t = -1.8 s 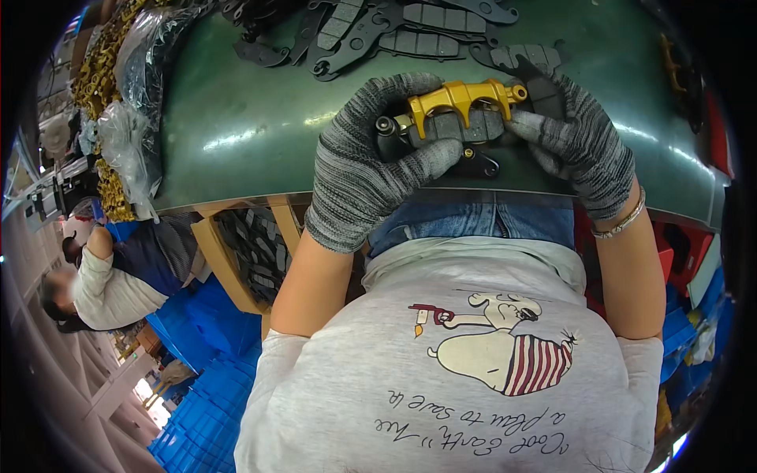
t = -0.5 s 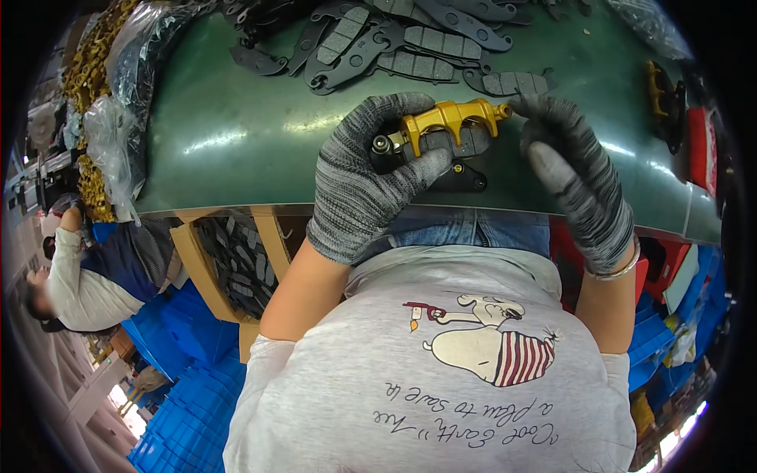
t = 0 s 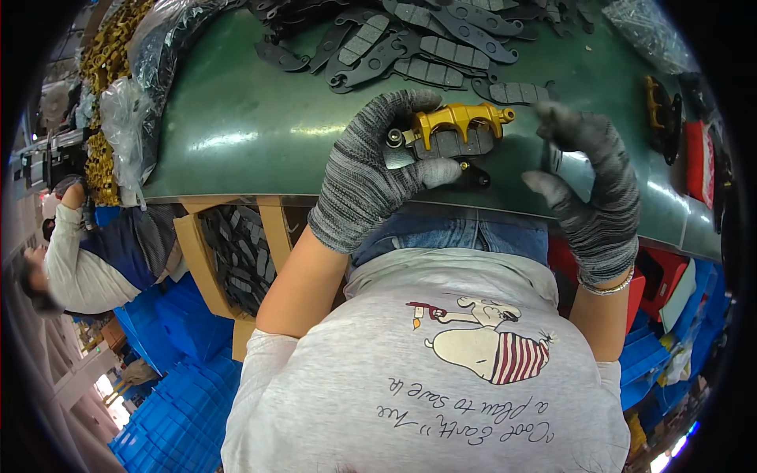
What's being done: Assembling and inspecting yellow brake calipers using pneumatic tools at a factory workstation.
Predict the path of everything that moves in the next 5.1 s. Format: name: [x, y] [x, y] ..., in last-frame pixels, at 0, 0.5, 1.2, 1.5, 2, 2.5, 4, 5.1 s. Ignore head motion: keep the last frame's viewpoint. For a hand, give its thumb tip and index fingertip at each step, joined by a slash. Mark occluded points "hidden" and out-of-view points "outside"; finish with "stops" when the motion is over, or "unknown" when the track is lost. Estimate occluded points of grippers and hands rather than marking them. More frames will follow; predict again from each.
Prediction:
yellow brake caliper: [459, 121] [458, 117] [465, 124] [467, 126] [464, 127] [473, 127] [473, 135] [418, 153]
dark brake pad: [549, 148] [427, 162] [423, 159] [445, 168] [462, 157] [469, 154] [469, 158] hidden
left hand: [456, 178]/[430, 102] [415, 188]/[398, 103] [417, 179]/[414, 121] [426, 181]/[412, 124] [425, 182]/[409, 127] [471, 182]/[463, 104] [478, 186]/[463, 115] [352, 145]/[396, 90]
right hand: [525, 188]/[551, 113] [449, 197]/[444, 153] [442, 188]/[442, 166] [484, 204]/[511, 155] [485, 189]/[514, 131] [482, 181]/[495, 117] unknown

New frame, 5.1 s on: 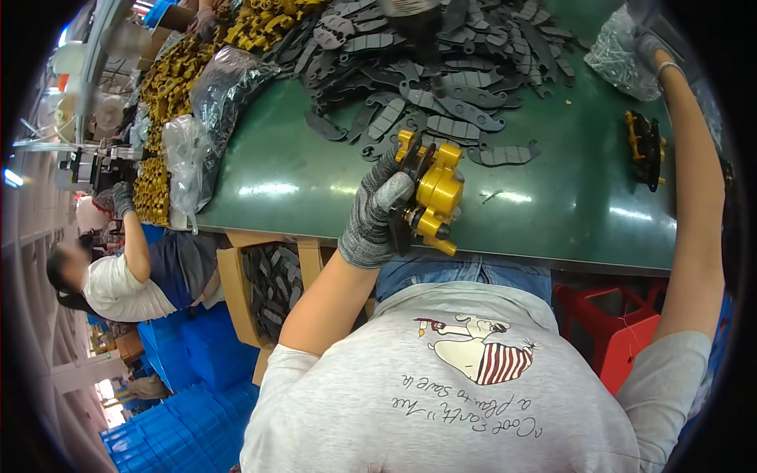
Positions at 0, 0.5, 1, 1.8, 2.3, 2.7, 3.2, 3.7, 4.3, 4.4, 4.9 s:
yellow brake caliper: [435, 192] [415, 198] [415, 196] [462, 223] [465, 220] [470, 222] [475, 233] [477, 238] [484, 239] [484, 238] [477, 216]
grooved dark brake pad: hidden hidden hidden [469, 216] [480, 223] [483, 225] [477, 227] [480, 227] [489, 225] [489, 224] [479, 198]
dark brake pad: hidden hidden hidden [451, 212] [467, 220] [468, 222] [462, 224] [464, 223] [472, 219] [472, 218] [460, 194]
silver metal pin: hidden hidden [652, 152] [517, 202] [521, 212] [529, 219] [516, 221] [505, 221] [504, 218] [505, 217] [518, 199]
left hand: [392, 180]/[425, 149] [355, 155]/[431, 137] [354, 170]/[432, 148] [449, 248]/[455, 170] [464, 266]/[464, 176] [471, 269]/[473, 180] [476, 266]/[478, 196] [472, 259]/[475, 193] [482, 255]/[483, 193] [483, 255]/[483, 193] [473, 228]/[464, 165]
right hand: [649, 85]/[645, 77] [653, 50]/[652, 43] [678, 192]/[679, 126] [520, 208]/[521, 200] [507, 219]/[510, 205] [497, 224]/[511, 204] [504, 229]/[508, 210] [493, 229]/[504, 208] [510, 233]/[519, 216] [509, 233]/[514, 218] [538, 213]/[543, 184]

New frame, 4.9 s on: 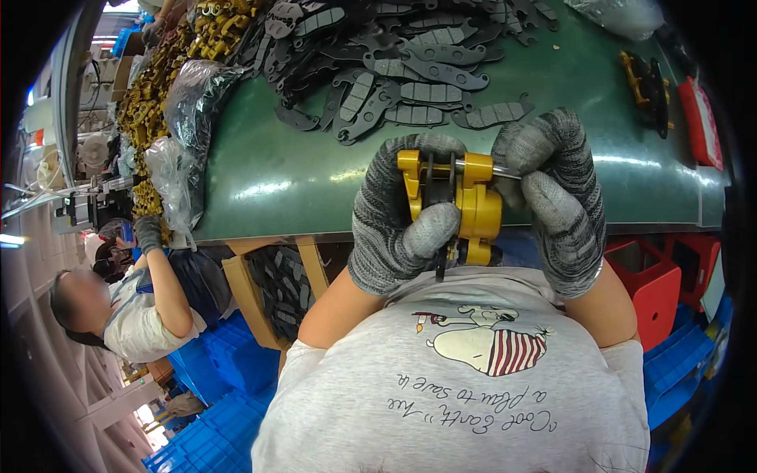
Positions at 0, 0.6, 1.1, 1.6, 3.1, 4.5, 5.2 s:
yellow brake caliper: [455, 201] [443, 203] [458, 209] [460, 212] [431, 162] [463, 163] [439, 178]
grooved dark brake pad: [453, 180] [438, 183] [456, 194] [461, 196] hidden hidden hidden
dark brake pad: [429, 180] [415, 184] [435, 192] [440, 194] hidden hidden hidden
silver metal pin: [499, 171] [494, 172] [481, 181] [480, 183] [421, 112] [436, 119] [434, 132]
silver pneumatic driver: hidden hidden hidden hidden outside [390, 28] outside
left hand: [452, 218]/[427, 144] [435, 220]/[412, 145] [459, 227]/[445, 158] [455, 224]/[446, 161] [387, 123]/[425, 127] [400, 128]/[448, 138] [390, 141]/[449, 148]
right hand: [527, 183]/[527, 146] [516, 191]/[524, 158] [497, 214]/[506, 178] [478, 203]/[497, 185] outside [248, 76]/outside [379, 33]/[365, 11]

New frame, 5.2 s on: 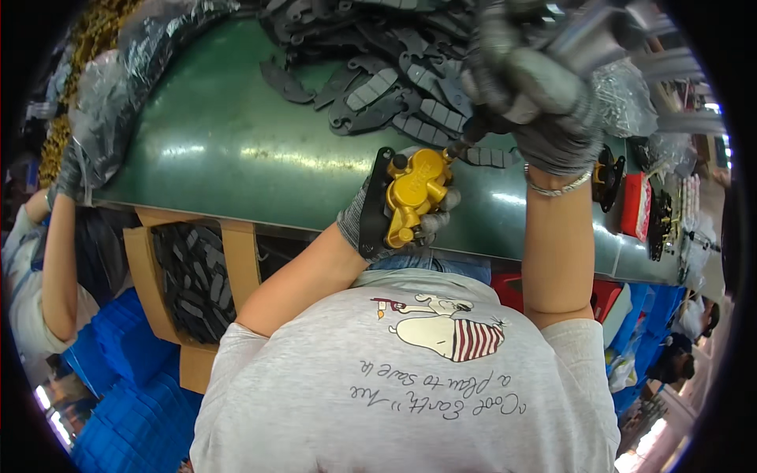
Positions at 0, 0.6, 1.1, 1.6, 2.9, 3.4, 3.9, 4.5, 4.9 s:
yellow brake caliper: [415, 193] [392, 181] [394, 183] [424, 180] [580, 165] stops
silver pneumatic driver: [562, 57] [522, 32] [542, 9] [583, 13] stops
black bracket with guide pins: hidden hidden hidden hidden hidden hidden [649, 223] [638, 199] [652, 212]
left hand: [398, 147]/[454, 173] [395, 144]/[454, 177] [400, 150]/[457, 177] [441, 146]/[458, 152] [444, 153]/[454, 112] [419, 103]/[434, 78] outside outside [154, 36]/outside
right hand: [521, 76]/[508, 43] [502, 78]/[479, 44] [626, 16]/outside [517, 178]/[535, 130] [644, 199]/[649, 198] [669, 240]/[669, 222] [656, 226]/[657, 217] [640, 202]/[637, 203] [653, 208]/[650, 204]

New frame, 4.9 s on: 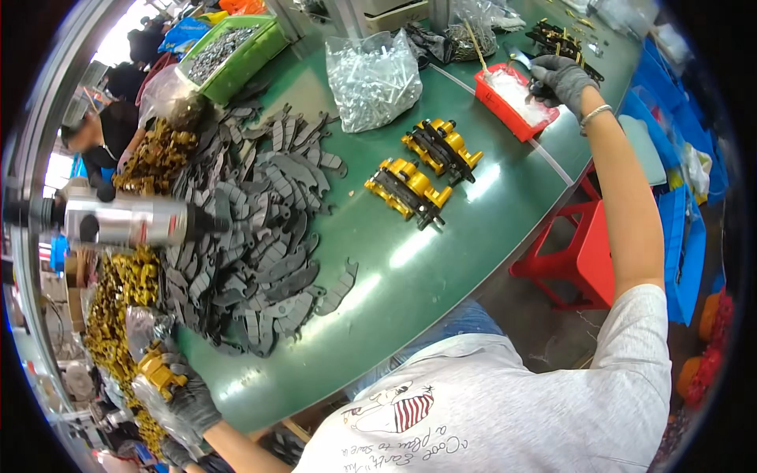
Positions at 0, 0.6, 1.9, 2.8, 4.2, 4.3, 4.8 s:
yellow brake caliper: [160, 372] [310, 356] [293, 357] [327, 359] [342, 375] [339, 381] [349, 376]
black bracket with guide pins: [535, 76] [468, 220] [557, 118] [364, 318] [341, 362] [335, 359] [340, 349]
left hand: [154, 380]/[153, 346] [292, 361]/[297, 318] [281, 380]/[291, 341] [307, 356]/[313, 322] [355, 379]/[330, 337] [358, 373]/[337, 337] [340, 367]/[328, 338]
right hand: [528, 73]/[527, 71] [484, 221]/[459, 198] [554, 101]/[555, 90] [386, 318]/[369, 299] [362, 339]/[345, 330] [349, 348]/[335, 326] [355, 336]/[354, 314]

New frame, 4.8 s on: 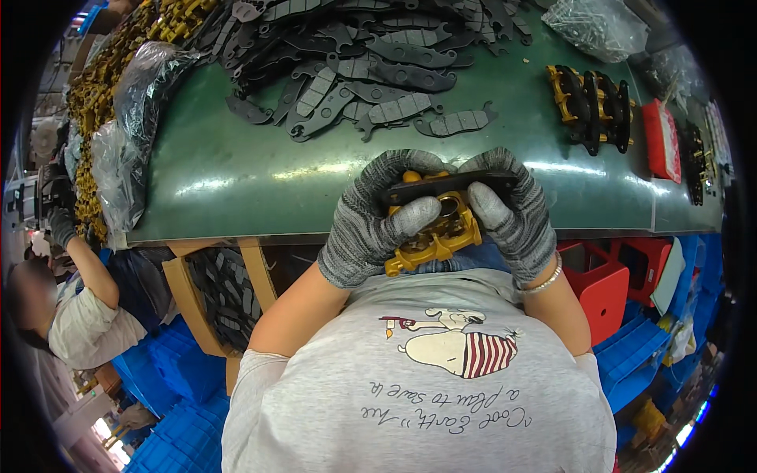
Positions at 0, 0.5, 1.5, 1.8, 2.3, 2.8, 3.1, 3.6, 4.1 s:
yellow brake caliper: [435, 227] [373, 152] [403, 156] [403, 156] [403, 156] [403, 156] [403, 156] [411, 153] [411, 151]
black bracket with guide pins: [450, 186] [399, 123] [394, 190] [394, 190] [394, 190] [394, 190] [394, 190] [380, 192] [401, 197]
dark brake pad: hidden hidden hidden hidden [194, 257] [478, 194] [491, 171] [429, 179] [422, 176]
left hand: [437, 208]/[431, 164] [378, 180]/[361, 129] [195, 264]/[188, 264] [239, 248]/[222, 254] [191, 269]/[200, 258] [360, 233]/[342, 198] [383, 210]/[345, 146] [405, 213]/[374, 143] [403, 204]/[382, 141]
right hand: [464, 185]/[466, 162] [419, 164]/[417, 164] [554, 125]/[549, 95] [553, 118]/[543, 91] [465, 189]/[443, 142] [512, 193]/[504, 161] [499, 156]/[474, 136] [442, 194]/[440, 157] [460, 174]/[469, 155]

